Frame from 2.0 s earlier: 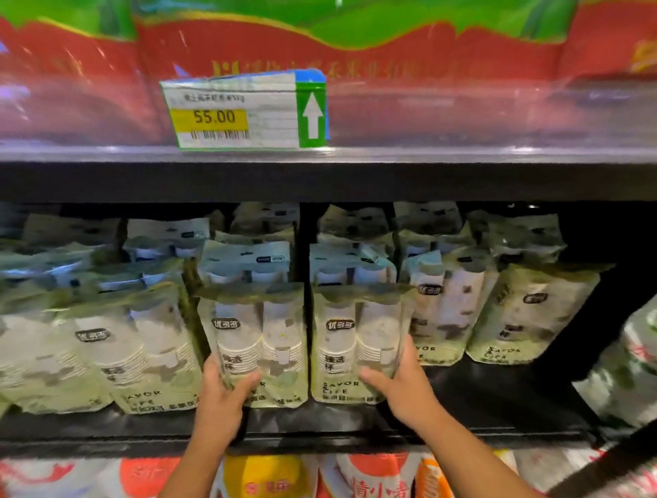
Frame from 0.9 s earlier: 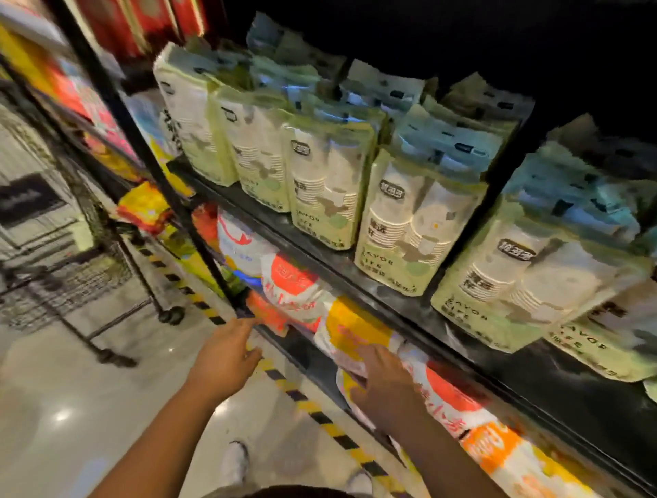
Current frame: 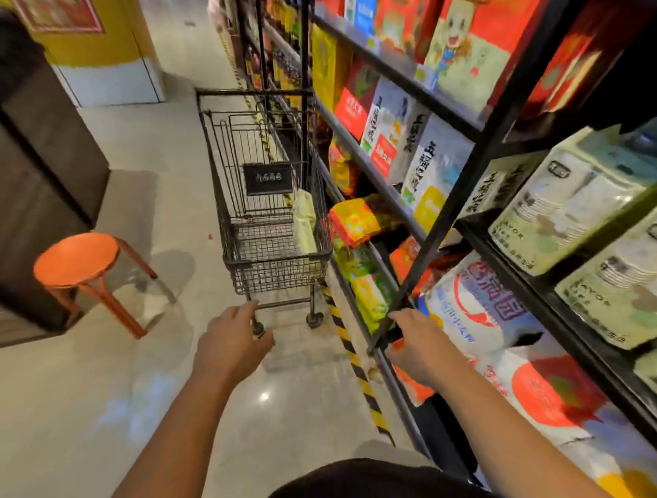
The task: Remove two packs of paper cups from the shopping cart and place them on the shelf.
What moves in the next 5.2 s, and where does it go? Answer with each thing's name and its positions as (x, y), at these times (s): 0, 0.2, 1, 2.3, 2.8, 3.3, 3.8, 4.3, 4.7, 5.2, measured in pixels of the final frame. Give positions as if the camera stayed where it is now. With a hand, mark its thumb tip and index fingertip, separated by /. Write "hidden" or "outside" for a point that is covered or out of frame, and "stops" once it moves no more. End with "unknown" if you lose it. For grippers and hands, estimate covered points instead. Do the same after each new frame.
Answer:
green pack of paper cups: (304, 208) (304, 208) (304, 208) (304, 208) (303, 206) (293, 208) (271, 211) (246, 171) (220, 125) (258, 121)
green pack of paper cups: (305, 239) (305, 239) (305, 239) (305, 239) (303, 234) (301, 234) (294, 229) (281, 179) (255, 124) (285, 135)
left hand: (271, 329)/(255, 297) (267, 309)/(250, 282) (250, 222)/(237, 215) (291, 204)/(279, 199) (313, 214)/(296, 201) (300, 214)/(285, 206) (274, 216)/(263, 206) (252, 175)/(236, 164) (219, 127)/(210, 117) (249, 133)/(256, 108)
right hand: (387, 347)/(389, 315) (367, 318)/(370, 292) (319, 215)/(319, 206) (297, 242)/(316, 229) (296, 243)/(315, 233) (293, 243)/(313, 232) (290, 242)/(305, 229) (278, 187)/(289, 176) (243, 130)/(270, 111) (266, 141)/(307, 128)

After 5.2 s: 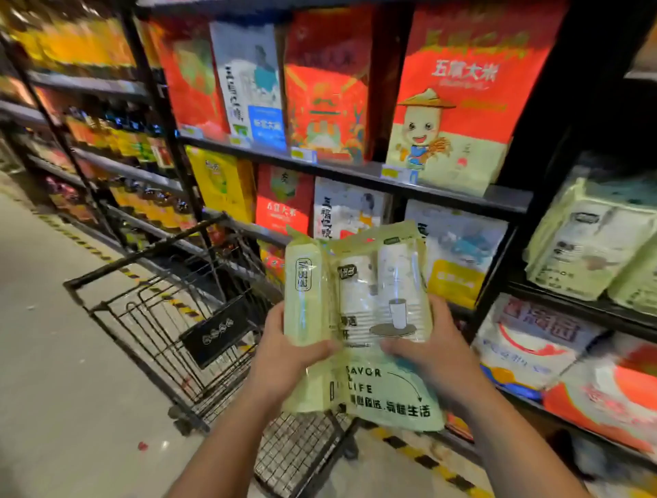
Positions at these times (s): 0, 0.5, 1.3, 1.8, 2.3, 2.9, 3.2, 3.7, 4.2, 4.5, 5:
green pack of paper cups: (311, 318) outside outside outside outside outside outside outside outside stops
green pack of paper cups: (385, 323) outside outside outside outside outside outside outside outside outside outside
left hand: (341, 352)/(304, 305) outside outside outside outside outside outside outside outside outside outside
right hand: (380, 350)/(409, 301) outside outside outside outside outside outside outside outside outside outside

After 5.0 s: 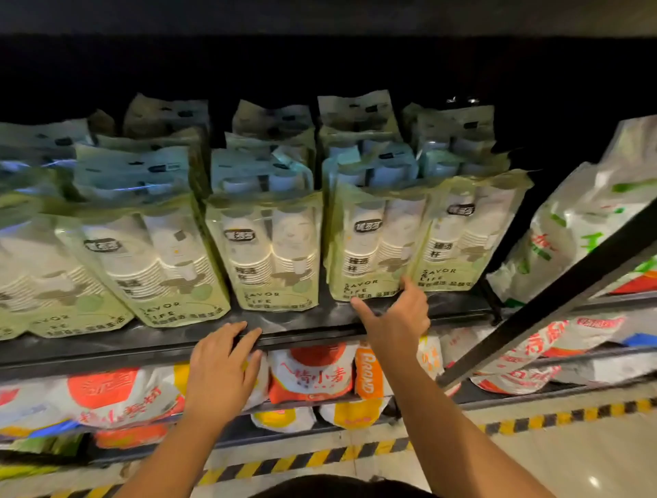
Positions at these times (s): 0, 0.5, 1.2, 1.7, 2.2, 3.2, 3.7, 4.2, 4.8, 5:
left hand: (253, 350)/(250, 334) (203, 365)/(208, 339) (126, 373)/(129, 345) outside/(14, 372) outside outside outside outside outside outside
right hand: (353, 299)/(405, 283) (298, 313)/(349, 298) (208, 340)/(234, 317) (136, 317)/(202, 279) (28, 332)/(78, 292) outside outside outside outside outside

